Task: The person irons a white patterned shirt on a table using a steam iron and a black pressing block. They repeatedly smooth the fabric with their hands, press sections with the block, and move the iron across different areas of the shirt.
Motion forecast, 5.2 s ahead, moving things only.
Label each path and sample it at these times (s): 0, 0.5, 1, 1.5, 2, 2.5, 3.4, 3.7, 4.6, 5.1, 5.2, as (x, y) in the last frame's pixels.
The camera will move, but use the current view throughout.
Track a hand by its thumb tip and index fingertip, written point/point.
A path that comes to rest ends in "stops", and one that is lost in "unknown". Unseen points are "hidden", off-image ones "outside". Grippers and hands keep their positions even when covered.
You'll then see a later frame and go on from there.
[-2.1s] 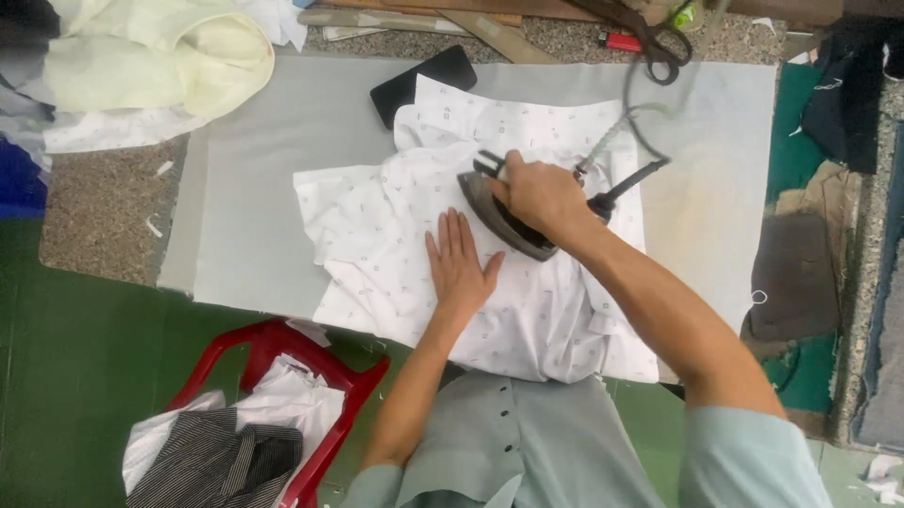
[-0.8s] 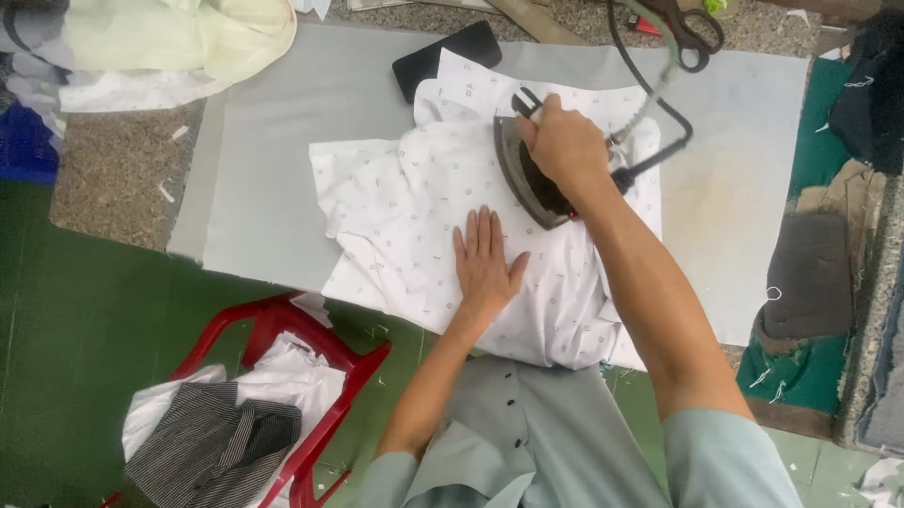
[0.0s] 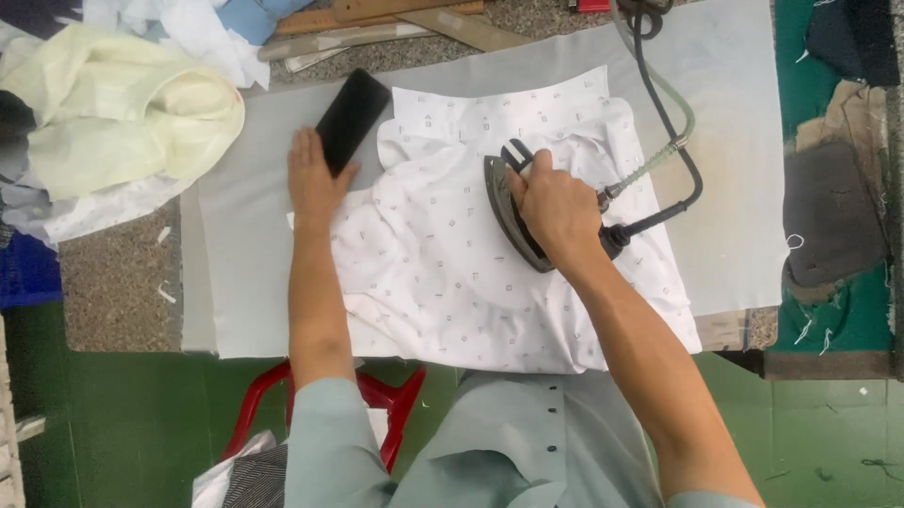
steam iron: (534, 212) (506, 291) (568, 298) (722, 164) (708, 159) (708, 159) (708, 159) (708, 159) (708, 159) (702, 168) (680, 200)
black pressing block: (350, 121) (286, 336) (429, 302) (499, 197) (512, 235) (291, 303) (272, 309) stops
white patterned shirt: (487, 233) (487, 233) (487, 233) (487, 233) (487, 233) (487, 233) (497, 230) (485, 256) (476, 262) stops
left hand: (355, 159)/(314, 131) (319, 378)/(322, 320) (448, 322)/(420, 291) (519, 215)/(493, 188) (528, 257)/(511, 227) (326, 301)/(291, 293) (408, 255)/(399, 261) (330, 325)/(320, 332) (526, 276)/(503, 230) (568, 318)/(546, 285) (494, 307)/(459, 281)
right hand: (514, 179)/(540, 186) (461, 334)/(465, 307) (538, 332)/(543, 300) (724, 110)/(754, 123) (647, 209)/(621, 177) (536, 285)/(525, 278) (553, 327)/(559, 329) (521, 412)/(530, 407) (664, 203)/(731, 163) (700, 140)/(711, 137) (667, 192)/(673, 157)

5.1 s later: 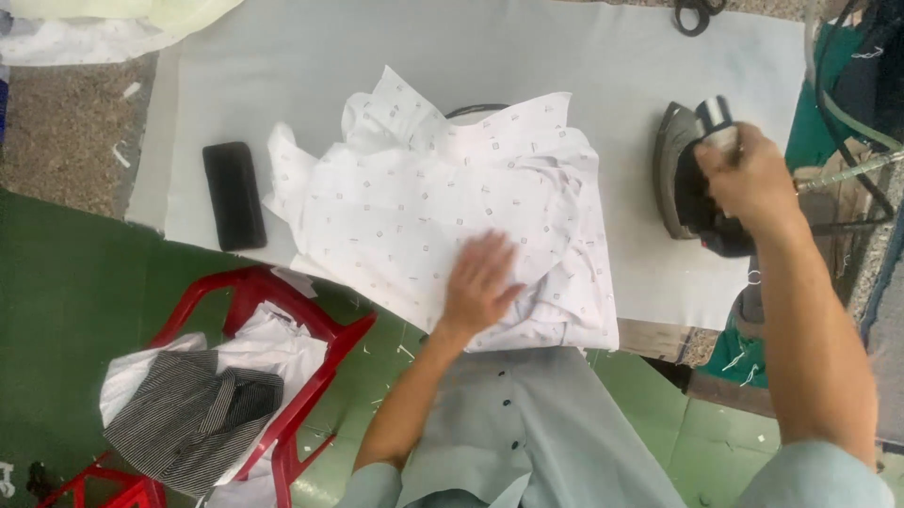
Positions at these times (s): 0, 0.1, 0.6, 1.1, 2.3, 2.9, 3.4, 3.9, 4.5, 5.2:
steam iron: (698, 176) (670, 195) (446, 214) (455, 210) (529, 221) (696, 170) (718, 145) stops
black pressing block: (233, 196) (233, 196) (223, 187) (274, 283) (338, 258) (516, 204) (233, 204) (202, 196) stops
white patterned shirt: (452, 219) (452, 219) (452, 219) (452, 219) (452, 219) (452, 219) (452, 219) (452, 219) (477, 203) (461, 195)
left hand: (527, 286)/(516, 248) (460, 256)/(433, 219) (251, 193)/(205, 175) (241, 288)/(286, 261) (337, 244)/(338, 232) (528, 224)/(537, 187) (263, 218)/(223, 189) (343, 132)/(335, 108) (461, 94)/(446, 95) (355, 185)/(342, 183)
right hand: (705, 148)/(716, 149) (660, 183)/(676, 153) (393, 212)/(424, 198) (406, 214)/(436, 198) (487, 223)/(521, 215) (712, 119)/(737, 142) (705, 209)/(750, 163) (704, 199)/(758, 142) (592, 167)/(598, 160) (487, 321)/(491, 326)

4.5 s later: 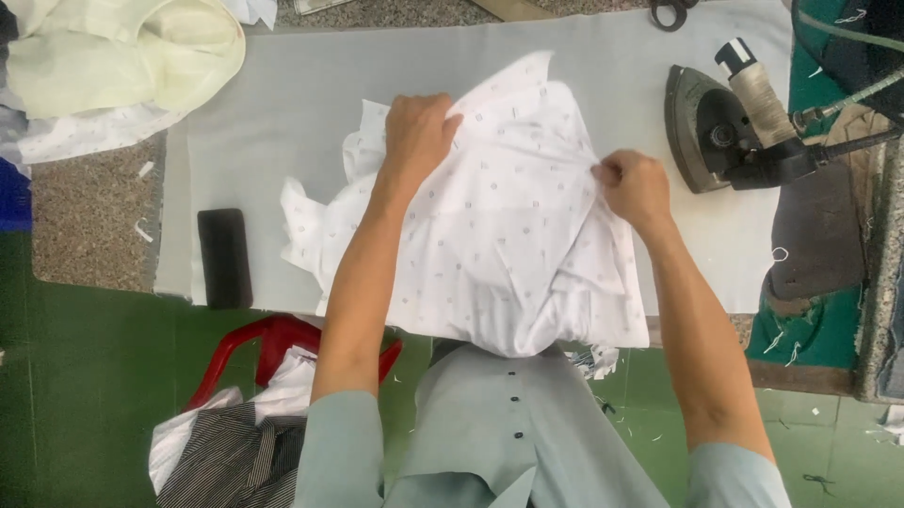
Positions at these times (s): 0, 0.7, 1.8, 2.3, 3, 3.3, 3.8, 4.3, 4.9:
steam iron: (726, 127) (726, 127) (726, 127) (723, 118) (473, 254) (474, 268) (515, 213) (718, 162) (727, 155)
white patterned shirt: (487, 219) (471, 214) (452, 213) stops
left hand: (459, 120)/(444, 124) (369, 222)/(356, 222) (562, 196)/(550, 145) (550, 315)/(548, 270) (445, 321)/(413, 277) (408, 324)/(363, 285) (479, 270)/(432, 230) (511, 233)/(468, 198) (432, 229)/(399, 196)
right hand: (598, 168)/(602, 160) (518, 335)/(522, 339) (728, 174)/(793, 116) (734, 89)/(746, 80) (432, 247)/(463, 237) (431, 280)/(461, 270) (479, 207)/(504, 198) (723, 112)/(756, 127) (606, 226)/(613, 225)

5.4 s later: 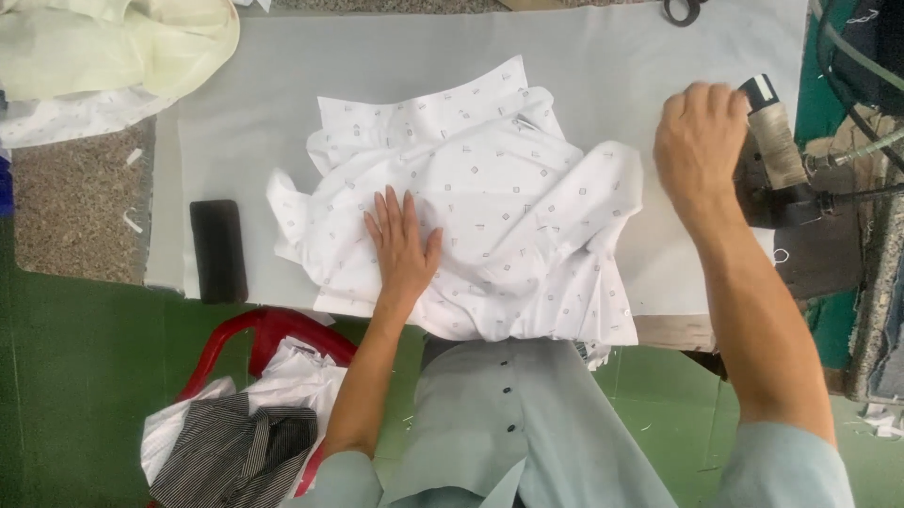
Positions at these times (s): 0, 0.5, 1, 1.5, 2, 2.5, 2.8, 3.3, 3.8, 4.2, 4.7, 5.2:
white patterned shirt: (466, 214) (467, 212) (456, 197) (461, 211) (466, 215) (464, 211) (462, 212) (454, 219) (470, 217) (479, 215) (475, 212) (469, 210)
left hand: (438, 229)/(409, 193) (389, 203)/(363, 171) (292, 158)/(274, 129) (448, 256)/(424, 210) (438, 250)/(419, 221) (408, 243)/(391, 235) (397, 252)/(385, 251) (514, 248)/(514, 217) (528, 208)/(524, 166) (485, 224)/(474, 180) (378, 245)/(368, 251) (497, 173)/(494, 140)
right hand: (680, 120)/(684, 113) (569, 132)/(594, 117) (517, 67)/(535, 8) (643, 215)/(655, 199) (535, 126)/(573, 86) (537, 184)/(555, 169) (551, 324)/(559, 321) (565, 240)/(571, 237) (580, 256)/(574, 224) (531, 286)/(559, 244) (493, 357)/(499, 355) (531, 239)/(566, 210)

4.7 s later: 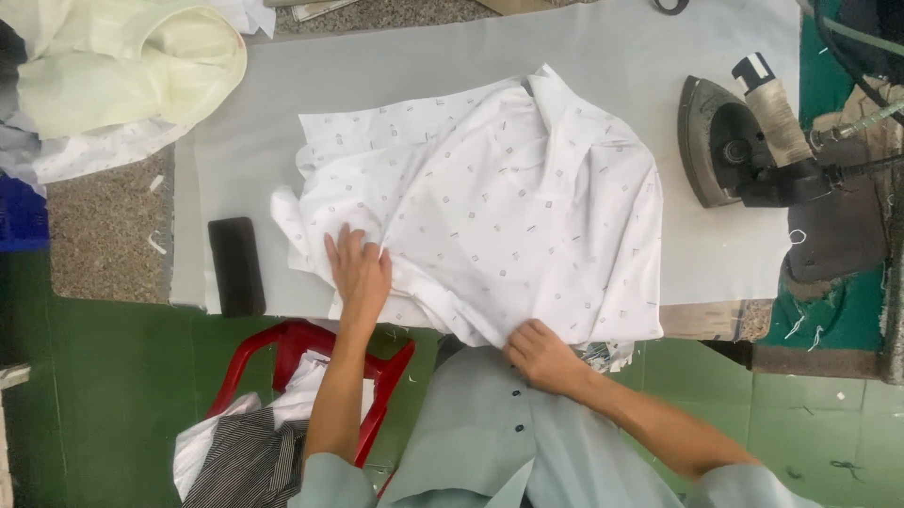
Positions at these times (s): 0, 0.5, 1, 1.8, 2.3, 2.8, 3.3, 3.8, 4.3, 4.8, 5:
steam iron: (736, 143) (736, 143) (736, 143) (668, 207) (470, 207) (506, 239) (488, 230) (569, 274) (581, 256) (554, 264) (527, 261)
left hand: (387, 251)/(377, 257) (496, 173)/(491, 142) (516, 206)/(495, 157) (471, 240)/(443, 199) (471, 279)/(414, 204) (469, 277)/(417, 203) (472, 281)/(415, 204) (470, 277)/(417, 202) (473, 271)/(421, 196) (493, 204)/(492, 158) (484, 166)/(497, 142)
right hand: (504, 356)/(511, 353) (534, 236)/(568, 205) (691, 181)/(728, 156) (662, 180)/(692, 176) (426, 186)/(459, 183) (465, 220)/(501, 225) (448, 210)/(484, 209) (551, 257)/(589, 251) (570, 242)/(604, 228) (543, 243)/(578, 238) (508, 231)/(543, 238)

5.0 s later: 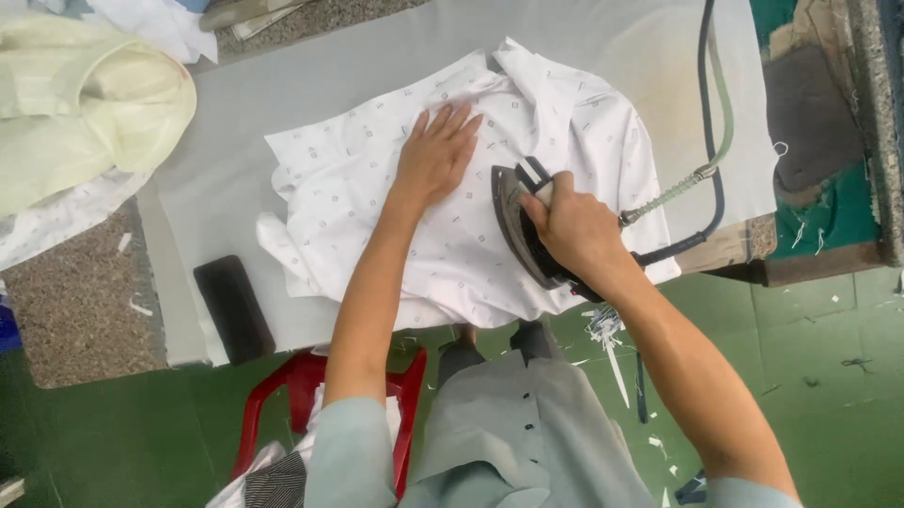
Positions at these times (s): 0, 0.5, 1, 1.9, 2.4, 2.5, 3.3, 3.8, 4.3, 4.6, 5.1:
steam iron: (541, 229) (457, 178) (535, 214) (716, 69) (721, 68) (721, 68) (721, 68) (719, 75) (761, 73) (561, 172) (502, 142)
white patterned shirt: (466, 195) (466, 195) (466, 195) (466, 195) (466, 195) (476, 202) (481, 150) (470, 168) stops
left hand: (476, 142)/(482, 116) (323, 127)/(339, 81) (476, 206)/(457, 151) (489, 245)/(449, 218) (401, 212)/(384, 195) (378, 161)/(366, 146) (412, 29)/outside (507, 151)/(468, 111) (617, 264)/(601, 221) (542, 230)/(488, 202) (533, 239)/(487, 213)
right hand: (521, 198)/(556, 198) (423, 133)/(455, 140) (514, 197)/(545, 189) (730, 30)/outside (597, 99)/(609, 79) (553, 88)/(574, 73) (637, 51)/(666, 15) (732, 36)/(761, 41) (768, 47)/(798, 5) (533, 162)/(555, 139) (468, 102)/(497, 95)

